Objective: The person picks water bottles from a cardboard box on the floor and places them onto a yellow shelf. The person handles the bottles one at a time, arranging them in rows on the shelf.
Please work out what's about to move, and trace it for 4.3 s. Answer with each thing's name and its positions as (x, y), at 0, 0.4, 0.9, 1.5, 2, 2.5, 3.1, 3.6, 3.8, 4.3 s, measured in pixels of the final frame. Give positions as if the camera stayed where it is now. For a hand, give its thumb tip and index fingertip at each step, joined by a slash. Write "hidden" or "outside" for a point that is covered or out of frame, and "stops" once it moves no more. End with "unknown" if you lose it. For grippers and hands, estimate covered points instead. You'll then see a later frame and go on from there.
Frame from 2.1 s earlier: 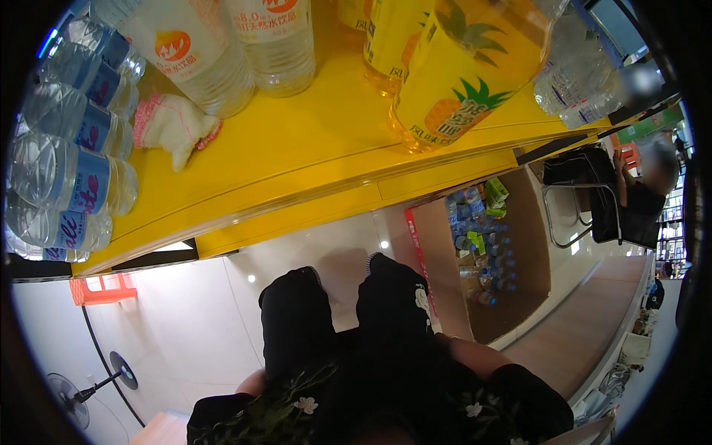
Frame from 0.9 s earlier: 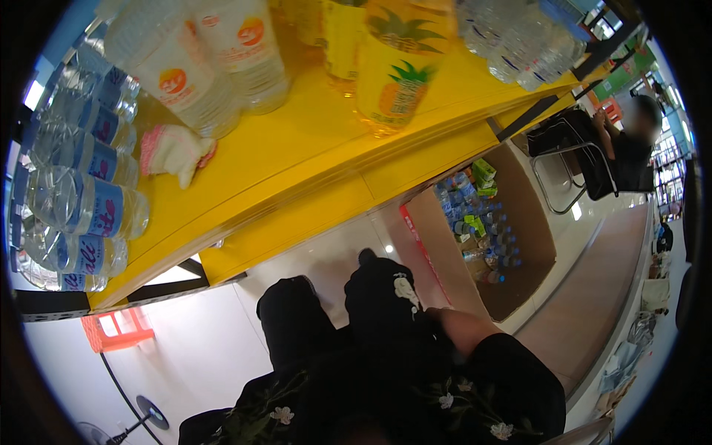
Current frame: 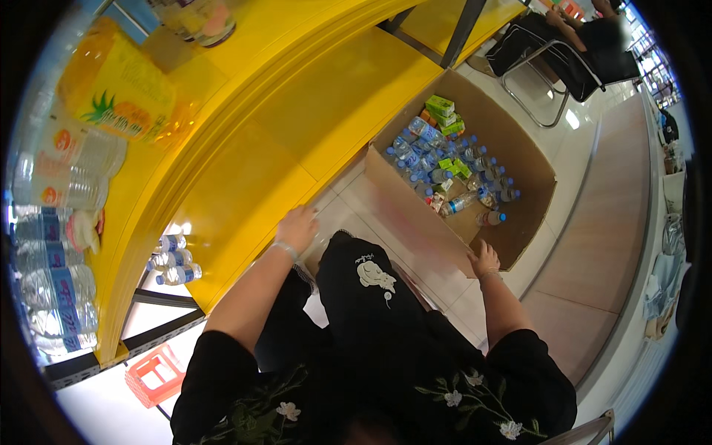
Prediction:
large open cardboard box: (462, 178) (460, 171) (460, 170) (464, 165) (470, 158) (468, 157) (457, 163) stops
left hand: (314, 223)/(313, 213) (374, 194)/(386, 172) (379, 189)/(388, 179) (378, 199)/(383, 191) (386, 200)/(384, 198) (398, 188)/(387, 190) (411, 189)/(405, 187) (415, 186)/(410, 187) (417, 183)/(414, 188) (429, 189)/(425, 192)
right hand: (469, 255)/(480, 243) (469, 268)/(473, 259) (464, 273)/(466, 264) (466, 282)/(466, 269) (472, 284)/(471, 271) (455, 249)/(452, 252) (458, 206)/(460, 206) (455, 197)/(452, 197) (445, 192)/(438, 194) (442, 190)/(435, 188)

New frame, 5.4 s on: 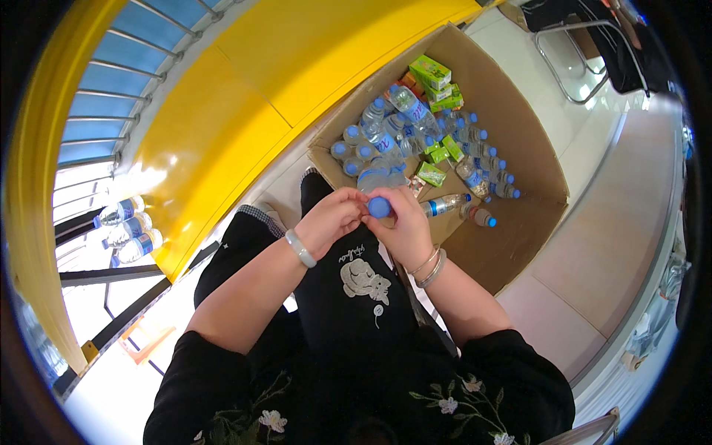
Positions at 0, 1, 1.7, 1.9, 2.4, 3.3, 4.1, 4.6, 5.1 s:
small blue-capped water bottle: (378, 191) (217, 373) (198, 406) (190, 406) (175, 402) (181, 369) (173, 346) (150, 347) (171, 282)
left hand: (359, 211)/(366, 200) (264, 338)/(246, 306) (252, 363)/(219, 337) (247, 362)/(212, 334) (224, 367)/(192, 341) (230, 345)/(198, 320) (220, 322)/(197, 302) (195, 298)/(201, 284) (197, 267)/(201, 258)
right hand: (369, 219)/(374, 198) (255, 358)/(238, 347) (223, 400)/(205, 389) (207, 405)/(189, 392) (180, 403)/(162, 392) (172, 370)/(154, 354) (158, 355)/(145, 344) (151, 331)/(140, 326) (160, 298)/(149, 294)

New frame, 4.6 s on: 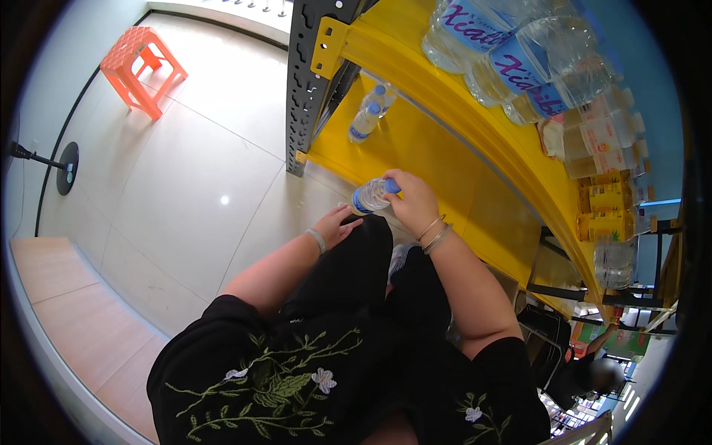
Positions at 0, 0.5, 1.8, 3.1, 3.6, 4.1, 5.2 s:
small blue-capped water bottle: (374, 196) (365, 181) (362, 158) (356, 141) stops
left hand: (349, 207)/(352, 205) (344, 188)/(354, 192) (348, 162)/(355, 166) (344, 172)/(351, 174) (367, 188)/(371, 186) (392, 211)/(396, 208) (454, 292)/(456, 287)
right hand: (387, 195)/(389, 179) (376, 184)/(378, 170) (375, 169)/(373, 144) (369, 163)/(371, 132) (377, 220)/(380, 197) (402, 262)/(406, 245) (444, 311)/(444, 307)

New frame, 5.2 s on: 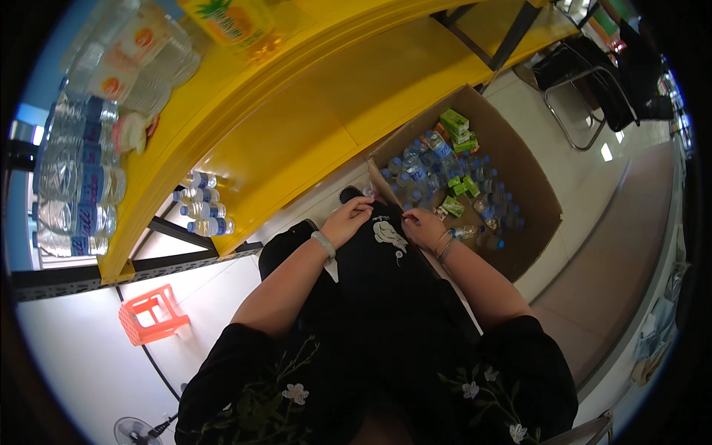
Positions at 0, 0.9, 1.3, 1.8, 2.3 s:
left hand: (369, 213)/(373, 202) (404, 197)/(404, 185) (410, 181)/(409, 171) (417, 167)/(413, 155) (422, 159)/(414, 146)
right hand: (407, 221)/(405, 216) (425, 224)/(426, 224) (438, 207)/(438, 210) (446, 192)/(449, 191) (450, 174)/(458, 179)

